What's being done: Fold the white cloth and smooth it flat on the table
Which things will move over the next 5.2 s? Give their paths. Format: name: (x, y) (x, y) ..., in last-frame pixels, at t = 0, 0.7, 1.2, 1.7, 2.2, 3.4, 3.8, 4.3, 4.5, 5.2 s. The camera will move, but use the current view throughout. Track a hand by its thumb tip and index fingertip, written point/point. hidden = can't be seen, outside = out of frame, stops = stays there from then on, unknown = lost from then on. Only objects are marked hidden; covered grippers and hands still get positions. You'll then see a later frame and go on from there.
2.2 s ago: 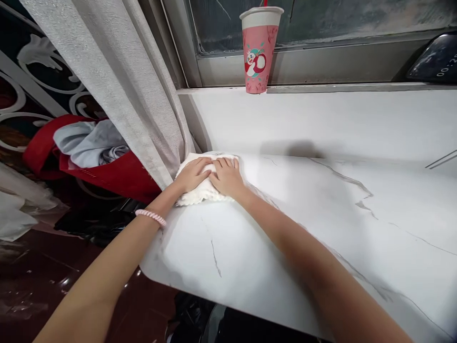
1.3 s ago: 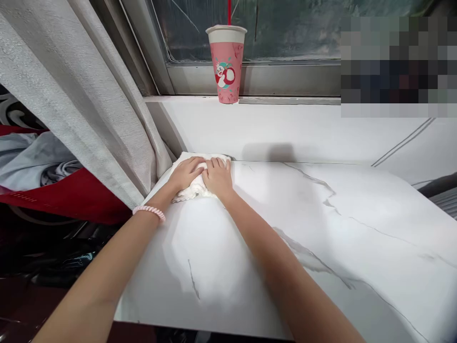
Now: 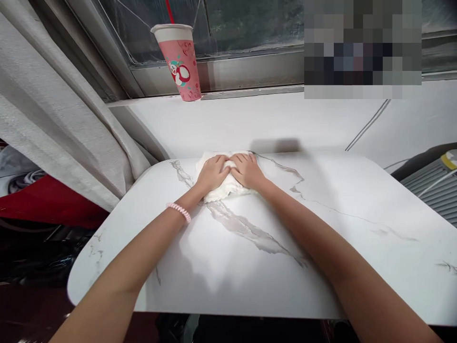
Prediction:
white cloth: (226, 176) (237, 175) (264, 236) (289, 255) (285, 180) (268, 261) (237, 243) (224, 177) (221, 172) (207, 181)
left hand: (228, 167)/(231, 162) (237, 166)/(242, 162) (272, 224)/(271, 204) (310, 247)/(298, 210) (292, 172)/(288, 159) (277, 252)/(275, 219) (245, 235)/(246, 208) (228, 173)/(234, 162) (224, 166)/(229, 156) (207, 177)/(212, 167)
right hand: (234, 169)/(228, 162) (245, 168)/(240, 161) (274, 225)/(265, 204) (301, 223)/(288, 207) (292, 162)/(284, 159) (276, 234)/(265, 214) (245, 220)/(238, 203) (231, 166)/(227, 162) (227, 160)/(224, 157) (210, 170)/(208, 166)

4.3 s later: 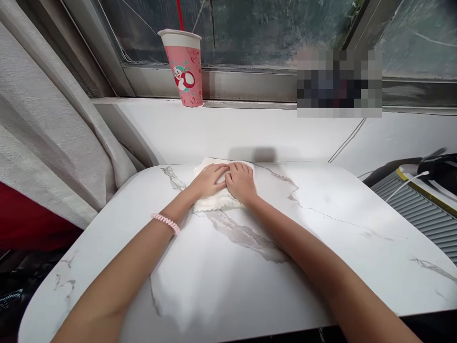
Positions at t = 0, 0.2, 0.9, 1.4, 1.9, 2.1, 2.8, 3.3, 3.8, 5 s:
white cloth: (223, 185) (219, 179) (205, 190) (127, 301) (101, 256) (134, 215) (165, 179) (179, 197) (202, 282) (235, 181)
left hand: (228, 181)/(232, 170) (223, 174)/(226, 164) (206, 185)/(210, 174) (138, 288)/(146, 248) (107, 245)/(119, 213) (140, 207)/(148, 190) (169, 172)/(170, 164) (182, 191)/(183, 183) (213, 269)/(217, 237) (242, 175)/(240, 166)
right hand: (230, 174)/(225, 170) (226, 167)/(222, 165) (209, 178)/(206, 174) (133, 281)/(137, 243) (103, 238)/(109, 220) (138, 201)/(140, 192) (171, 165)/(167, 165) (183, 183)/(176, 180) (214, 255)/(193, 242) (244, 168)/(237, 162)

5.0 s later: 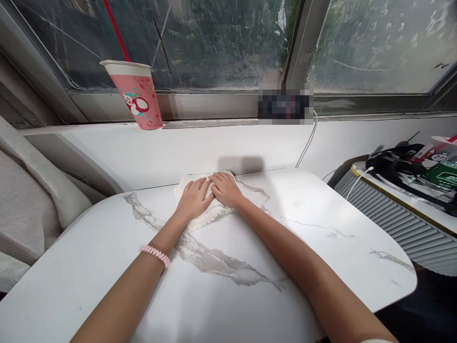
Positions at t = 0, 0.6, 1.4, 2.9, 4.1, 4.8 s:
white cloth: (207, 199) (221, 272) (239, 205) (278, 256) (252, 190) (251, 193)
left hand: (213, 192)/(212, 183) (233, 255)/(229, 230) (243, 200)/(241, 188) (287, 249)/(273, 223) (258, 180)/(255, 174) (256, 184)/(252, 174)
right hand: (214, 185)/(208, 179) (229, 245)/(221, 224) (241, 191)/(234, 186) (279, 237)/(264, 219) (256, 176)/(249, 173) (254, 180)/(248, 174)

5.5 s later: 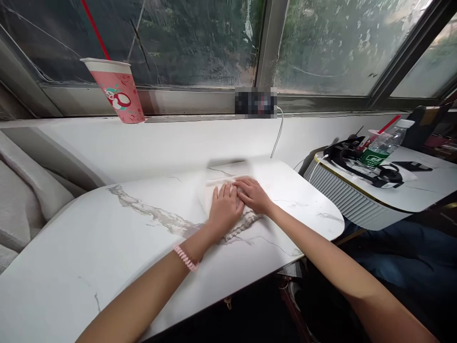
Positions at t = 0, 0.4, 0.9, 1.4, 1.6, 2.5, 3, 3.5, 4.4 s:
white cloth: (233, 208) (240, 244) (235, 250) (202, 194) (196, 187) (196, 181) (190, 185) (166, 244) (113, 202)
left hand: (241, 198)/(236, 187) (249, 234)/(245, 214) (246, 242)/(243, 220) (203, 189)/(201, 177) (199, 179)/(198, 170) (192, 171)/(193, 167) (186, 177)/(188, 170) (160, 231)/(171, 212) (106, 191)/(116, 184)
right hand: (238, 192)/(231, 186) (247, 217)/(237, 212) (242, 224)/(230, 215) (204, 181)/(198, 177) (201, 173)/(195, 169) (201, 170)/(196, 167) (197, 174)/(192, 170) (172, 238)/(160, 214) (110, 194)/(111, 187)

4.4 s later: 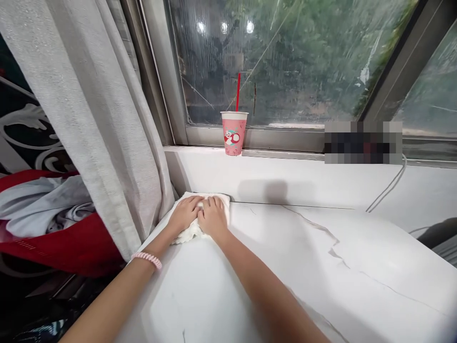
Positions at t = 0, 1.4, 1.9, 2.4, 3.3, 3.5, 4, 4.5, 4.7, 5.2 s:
white cloth: (200, 217) (187, 247) (219, 216) (220, 219) outside outside (272, 231) (272, 220) (272, 220) (290, 254)
left hand: (198, 206)/(204, 200) (184, 232)/(191, 224) (216, 205)/(219, 200) (218, 209)/(221, 203) outside/(292, 312) (282, 314)/(288, 280) (277, 218)/(275, 208) (277, 208)/(275, 200) (277, 209)/(275, 201) (293, 241)/(288, 225)
right hand: (202, 210)/(202, 203) (186, 246)/(184, 231) (220, 210)/(215, 205) (222, 215)/(223, 202) outside/(289, 325) (294, 317)/(286, 289) (279, 214)/(273, 210) (278, 204)/(274, 202) (280, 205)/(275, 203) (297, 236)/(288, 227)

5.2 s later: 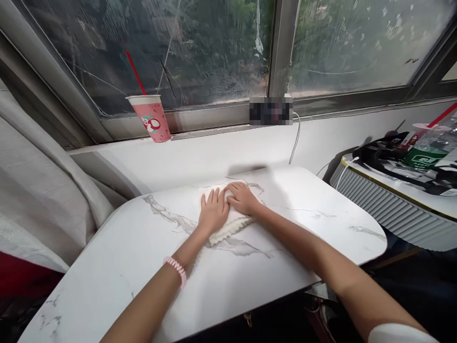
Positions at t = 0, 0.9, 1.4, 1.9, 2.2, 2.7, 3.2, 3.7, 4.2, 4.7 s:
white cloth: (227, 212) (274, 214) (253, 185) (251, 188) (251, 197) (256, 215) (253, 217) (254, 217) (253, 206) (247, 187)
left hand: (226, 201)/(226, 191) (273, 198)/(273, 191) (251, 175)/(251, 170) (250, 180)/(249, 175) (250, 189)/(248, 183) (252, 204)/(250, 195) (252, 206)/(251, 197) (252, 205)/(251, 196) (251, 193)/(250, 189) (246, 176)/(245, 174)
right hand: (230, 197)/(224, 193) (278, 197)/(272, 191) (254, 174)/(250, 171) (254, 177)/(249, 174) (254, 185)/(249, 181) (258, 201)/(251, 194) (257, 201)/(252, 196) (257, 201)/(252, 196) (255, 190)/(250, 187) (249, 174)/(245, 172)

